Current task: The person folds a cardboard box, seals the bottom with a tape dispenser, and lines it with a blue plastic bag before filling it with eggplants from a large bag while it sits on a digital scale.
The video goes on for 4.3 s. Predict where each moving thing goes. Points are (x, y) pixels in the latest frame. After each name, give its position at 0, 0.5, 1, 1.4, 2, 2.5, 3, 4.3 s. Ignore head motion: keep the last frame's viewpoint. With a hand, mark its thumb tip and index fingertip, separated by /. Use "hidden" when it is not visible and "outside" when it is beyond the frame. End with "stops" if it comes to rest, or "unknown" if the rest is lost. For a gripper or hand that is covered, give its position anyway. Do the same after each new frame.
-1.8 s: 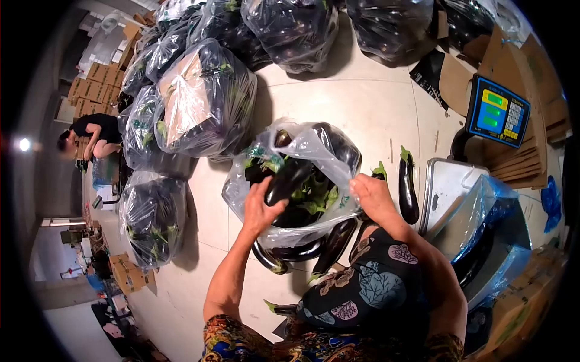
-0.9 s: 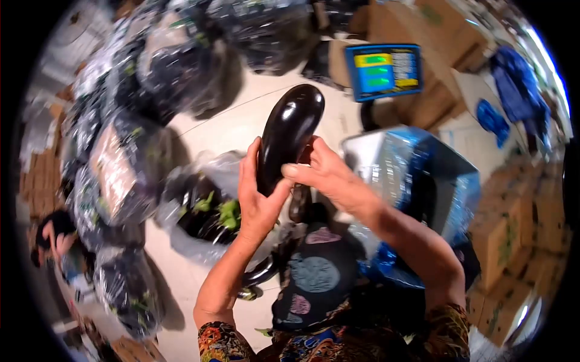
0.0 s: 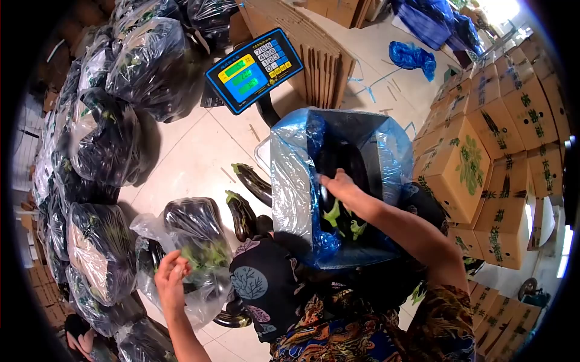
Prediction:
plump eggplant with a curved green stem: hidden hidden (180, 279) (178, 281) (127, 292) (336, 211) (369, 194) (339, 189)
left hand: (178, 267)/(178, 252) (182, 294)/(183, 291) (171, 282)/(157, 272) (183, 283)/(164, 276) (114, 294)/(112, 270) (339, 189)/(311, 143) (364, 151)/(348, 161) (305, 178)/(335, 168)
right hand: (317, 176)/(335, 174) (328, 179)/(321, 171) (325, 194)/(323, 185) (330, 206)/(328, 193) (310, 213)/(302, 200) (367, 237)/(329, 200) (376, 204)/(355, 174) (375, 174)/(348, 154)

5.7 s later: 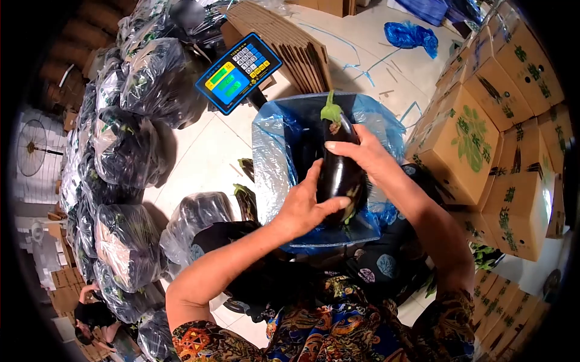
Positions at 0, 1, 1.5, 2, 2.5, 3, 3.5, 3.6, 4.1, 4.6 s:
plump eggplant with a curved green stem: (339, 167) (322, 182) stops
long slender eggplant: (247, 168) (247, 168) (247, 168) (247, 168) (247, 168) (253, 178) (198, 143) (221, 126) (307, 153) (309, 157)
left hand: (346, 201)/(322, 161) (296, 201)/(311, 199) (287, 182)/(295, 171) (234, 204)/(239, 199) (241, 201)/(233, 193) (257, 186)/(261, 179) (185, 150)/(203, 146) (201, 136)/(232, 140) (294, 140)/(313, 155) (310, 175)/(303, 146)
right hand: (333, 143)/(337, 133) (314, 174)/(332, 150) (310, 183)/(320, 158) (314, 176)/(321, 155) (321, 176)/(321, 163) (324, 167)/(321, 157) (339, 137)/(338, 129) (342, 139)/(339, 131) (310, 174)/(311, 159) (301, 197)/(318, 181)

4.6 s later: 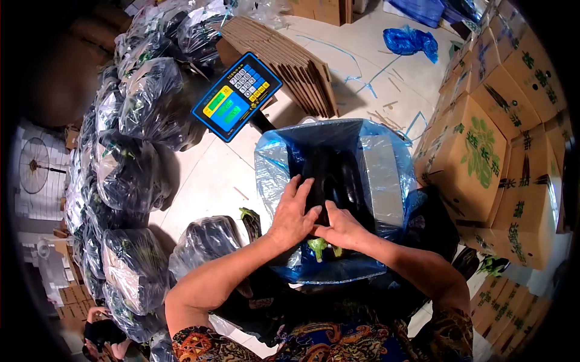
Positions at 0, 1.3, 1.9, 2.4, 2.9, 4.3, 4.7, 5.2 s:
left hand: (318, 208)/(310, 178) (307, 233)/(318, 206) (307, 237)/(318, 215) (306, 232)/(317, 214) (312, 235)/(321, 213) (309, 227)/(312, 203) (282, 205)/(282, 179) (212, 265)/(211, 260)
right hand: (310, 230)/(327, 210) (333, 185)/(335, 174) (328, 164)/(327, 156) (331, 161)/(330, 156) (330, 161)/(334, 153) (381, 139)/(384, 121) (379, 121)/(380, 114) (342, 164)/(336, 157)

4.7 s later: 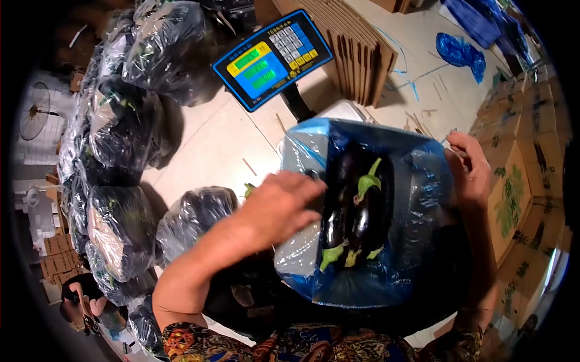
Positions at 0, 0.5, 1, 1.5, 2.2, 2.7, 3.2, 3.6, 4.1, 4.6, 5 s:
open clear plastic bag of eggplants: (195, 226) (195, 226) (201, 254) (199, 252) (195, 251) (192, 256) (179, 250) (159, 247) (155, 240) (183, 230) (190, 241)
left hand: (317, 218)/(323, 185) (207, 250)/(206, 243) (222, 290)/(220, 287) (245, 297)/(238, 290) (209, 271)/(199, 263) (254, 264)/(247, 256) (213, 244)/(222, 233) (198, 243)/(185, 237) (200, 240)/(184, 233) (204, 234)/(193, 227) (191, 275)/(179, 254)
right hand: (452, 151)/(453, 141) (397, 185)/(393, 174) (323, 206)/(322, 195) (343, 212)/(343, 203) (286, 229)/(288, 223) (213, 242)/(214, 229) (189, 203)/(194, 208) (180, 187)/(183, 193) (181, 169)/(178, 168) (198, 205)/(198, 206) (232, 193)/(226, 189)

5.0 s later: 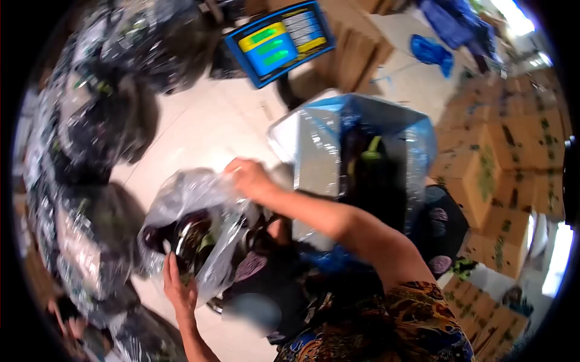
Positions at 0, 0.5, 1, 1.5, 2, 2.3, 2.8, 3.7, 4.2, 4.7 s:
long slender eggplant: hidden (352, 169) (352, 169) (352, 169) (352, 169) hidden hidden (349, 180) (340, 180) (382, 174)
eggplant with a tan scar: (163, 244) (152, 224) (271, 149) (249, 184) (189, 252) (199, 271) (242, 260) (449, 184) (453, 187) (424, 183)
open clear plastic bag of eggplants: (195, 231) (176, 260) stops
left hand: (187, 278)/(172, 253) (167, 282)/(170, 241) (288, 228)/(253, 163) (222, 221)/(205, 198) (213, 316)/(206, 254) (198, 317)/(212, 272) (241, 285)/(237, 265) (367, 153)/(362, 134) (371, 149)/(350, 126) (434, 208)/(412, 106)
right hand: (234, 175)/(226, 171) (221, 208)/(215, 189) (283, 186)/(276, 137) (277, 214)/(260, 170) (231, 256)/(208, 236) (238, 230)/(230, 217) (266, 195)/(259, 188) (458, 162)/(434, 154) (460, 170)/(440, 160) (427, 165)/(407, 155)

